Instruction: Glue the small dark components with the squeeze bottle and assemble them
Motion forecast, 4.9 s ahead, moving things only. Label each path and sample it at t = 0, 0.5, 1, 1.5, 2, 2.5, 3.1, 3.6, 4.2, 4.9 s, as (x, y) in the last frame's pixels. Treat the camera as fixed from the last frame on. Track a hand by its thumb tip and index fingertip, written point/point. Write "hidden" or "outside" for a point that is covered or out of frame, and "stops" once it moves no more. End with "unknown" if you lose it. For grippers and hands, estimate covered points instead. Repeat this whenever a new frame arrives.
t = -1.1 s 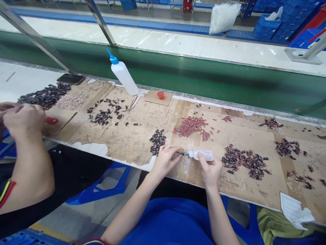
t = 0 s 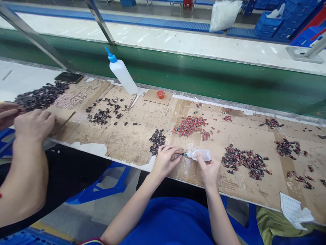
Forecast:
small squeeze bottle with blue tip: (201, 155) (208, 155) (181, 158) stops
small dark component: (182, 154) (182, 153) (180, 157) (200, 160) (197, 151) (193, 143) (193, 148) (192, 150) (196, 155) hidden
small red insert: hidden hidden hidden (215, 134) (213, 139) (201, 143) (196, 149) (194, 150) (198, 155) hidden
left hand: (180, 155)/(182, 150) (180, 155)/(183, 151) (178, 155)/(181, 158) (197, 161)/(200, 162) (193, 153)/(199, 152) (190, 146)/(194, 144) (192, 149)/(196, 149) (195, 152)/(194, 150) (196, 155)/(196, 155) (165, 130)/(167, 126)
right hand: (197, 153)/(196, 156) (205, 152)/(205, 155) (210, 138)/(211, 138) (216, 135)/(214, 135) (212, 139)/(212, 141) (200, 145)/(203, 144) (201, 154)/(193, 150) (196, 157)/(191, 152) (199, 156)/(197, 154) (239, 155)/(241, 152)

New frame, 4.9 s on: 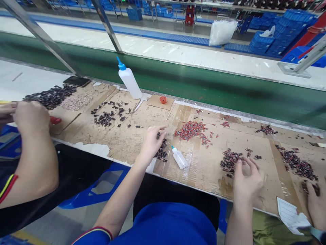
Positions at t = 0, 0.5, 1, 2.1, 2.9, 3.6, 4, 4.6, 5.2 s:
small squeeze bottle with blue tip: (179, 159) (189, 153) (208, 156) (201, 156) (199, 155) (188, 166) stops
small dark component: hidden (175, 140) (183, 157) (183, 158) (183, 158) (178, 154) (185, 156) (180, 150) (180, 150)
small red insert: hidden hidden hidden hidden hidden (208, 144) (205, 144) (183, 151) (181, 151)
left hand: (167, 133)/(168, 129) (173, 140)/(174, 141) (182, 160)/(184, 156) (181, 159)/(183, 156) (181, 160)/(183, 157) (174, 155)/(180, 155) (183, 157)/(185, 154) (177, 150)/(180, 148) (178, 150)/(180, 147)
right hand: (236, 158)/(237, 156) (185, 157)/(188, 154) (208, 153)/(205, 158) (199, 156)/(198, 160) (199, 156)/(197, 159) (206, 147)/(210, 147) (204, 144)/(205, 148) (186, 153)/(185, 151) (183, 152)/(180, 153)

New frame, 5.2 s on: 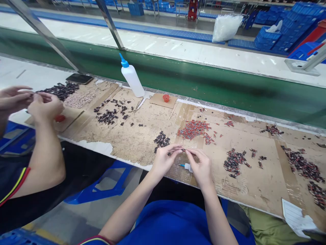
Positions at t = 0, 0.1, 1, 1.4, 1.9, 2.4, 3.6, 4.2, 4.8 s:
small squeeze bottle with blue tip: (191, 168) (191, 168) (191, 168) (191, 168) (191, 168) (191, 168) (210, 156) (205, 155) (205, 156)
small dark component: (183, 150) (183, 150) (186, 149) (187, 148) (191, 147) hidden hidden hidden hidden
small red insert: (185, 150) (185, 150) (187, 149) (188, 148) (192, 147) hidden hidden hidden hidden
left hand: (182, 150)/(183, 147) (183, 150)/(184, 147) (187, 150)/(182, 143) (188, 149)/(183, 141) (191, 148)/(185, 136) (165, 139)/(169, 139) (184, 155)/(187, 150) (184, 155)/(185, 152) (184, 155)/(185, 153)
right hand: (187, 152)/(184, 152) (187, 152)/(184, 152) (189, 149)/(186, 150) (190, 148)/(187, 151) (192, 147)/(189, 148) (200, 167)/(204, 153) (208, 153)/(208, 161) (202, 153)/(201, 157) (203, 153)/(201, 157)

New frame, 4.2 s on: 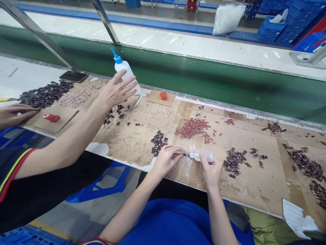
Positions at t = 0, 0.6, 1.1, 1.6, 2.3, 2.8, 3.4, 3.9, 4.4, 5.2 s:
small squeeze bottle with blue tip: (203, 157) (204, 157) (204, 157) (200, 152) (196, 154) (196, 154) (196, 154) (196, 154) (196, 154) (193, 151)
small dark component: (184, 154) (184, 154) (185, 155) (186, 154) (184, 157) (208, 153) (218, 143) (202, 140) (206, 141) hidden
small red insert: hidden hidden hidden hidden hidden (220, 159) (220, 141) (204, 140) (208, 141) hidden
left hand: (182, 155)/(184, 151) (182, 155)/(183, 152) (183, 155)/(183, 152) (183, 154)/(187, 155) (180, 159)/(184, 157) (202, 157)/(205, 152) (217, 144)/(222, 142) (200, 146)/(204, 145) (205, 148)/(207, 138) (162, 131)/(165, 132)
right hand: (200, 153)/(200, 157) (202, 153)/(200, 157) (202, 153)/(201, 158) (197, 153)/(200, 150) (212, 137)/(210, 140) (221, 165)/(211, 154) (224, 146)/(215, 141) (204, 147)/(199, 139) (205, 147)/(203, 139) (193, 157)/(197, 154)

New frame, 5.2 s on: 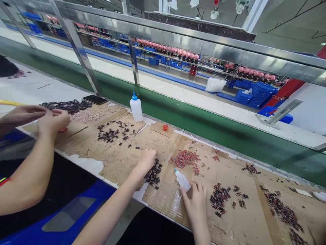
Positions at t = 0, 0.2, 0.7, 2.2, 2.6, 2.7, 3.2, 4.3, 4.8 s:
small squeeze bottle with blue tip: (182, 180) (190, 178) (201, 182) (193, 179) (192, 178) (192, 178) (198, 180) stops
small dark component: hidden hidden (176, 181) (176, 181) (176, 181) (176, 181) (175, 180) (184, 175) (186, 178)
small red insert: hidden hidden hidden hidden hidden hidden hidden (196, 173) (188, 178)
left hand: (156, 157)/(159, 159) (160, 159)/(163, 160) (174, 184)/(176, 180) (173, 181)/(176, 180) (173, 181)/(175, 180) (173, 181)/(176, 180) (172, 179)/(177, 178) (181, 176)/(185, 175) (184, 179)/(188, 180)
right hand: (181, 186)/(185, 185) (190, 184)/(193, 183) (205, 178)/(198, 180) (192, 178)/(189, 182) (190, 177)/(188, 183) (191, 177)/(189, 183) (197, 178)/(197, 181) (197, 173)/(195, 172) (188, 179)/(186, 178)

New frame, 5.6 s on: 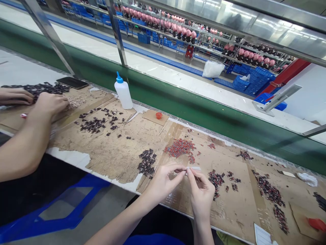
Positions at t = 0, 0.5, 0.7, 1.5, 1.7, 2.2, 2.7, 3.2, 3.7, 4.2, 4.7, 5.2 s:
small squeeze bottle with blue tip: (193, 171) (193, 171) (193, 171) (193, 170) (204, 170) (196, 171) (196, 170) (188, 173) (187, 172) (186, 172) (193, 172) (183, 174)
small dark component: hidden hidden hidden hidden hidden (164, 159) (170, 169) (171, 170) (171, 170) (171, 170) (171, 171) (166, 168)
left hand: (184, 172)/(188, 173) (183, 172)/(186, 173) (188, 173)/(192, 170) (156, 155)/(156, 156) (157, 154)/(156, 156) (161, 161)/(166, 160) (167, 167)/(170, 168) (166, 170)/(170, 169) (168, 172)/(170, 169) (167, 172)/(170, 169) (167, 171)/(170, 169) (163, 168)/(165, 169)
right hand: (187, 172)/(186, 171) (187, 174)/(185, 170) (193, 174)/(191, 171) (192, 175)/(194, 169) (202, 175)/(205, 171) (198, 170)/(196, 169) (196, 168)/(195, 171) (186, 169)/(184, 173) (185, 169)/(183, 173) (184, 169)/(183, 174) (192, 169)/(191, 173) (191, 166)/(192, 165)

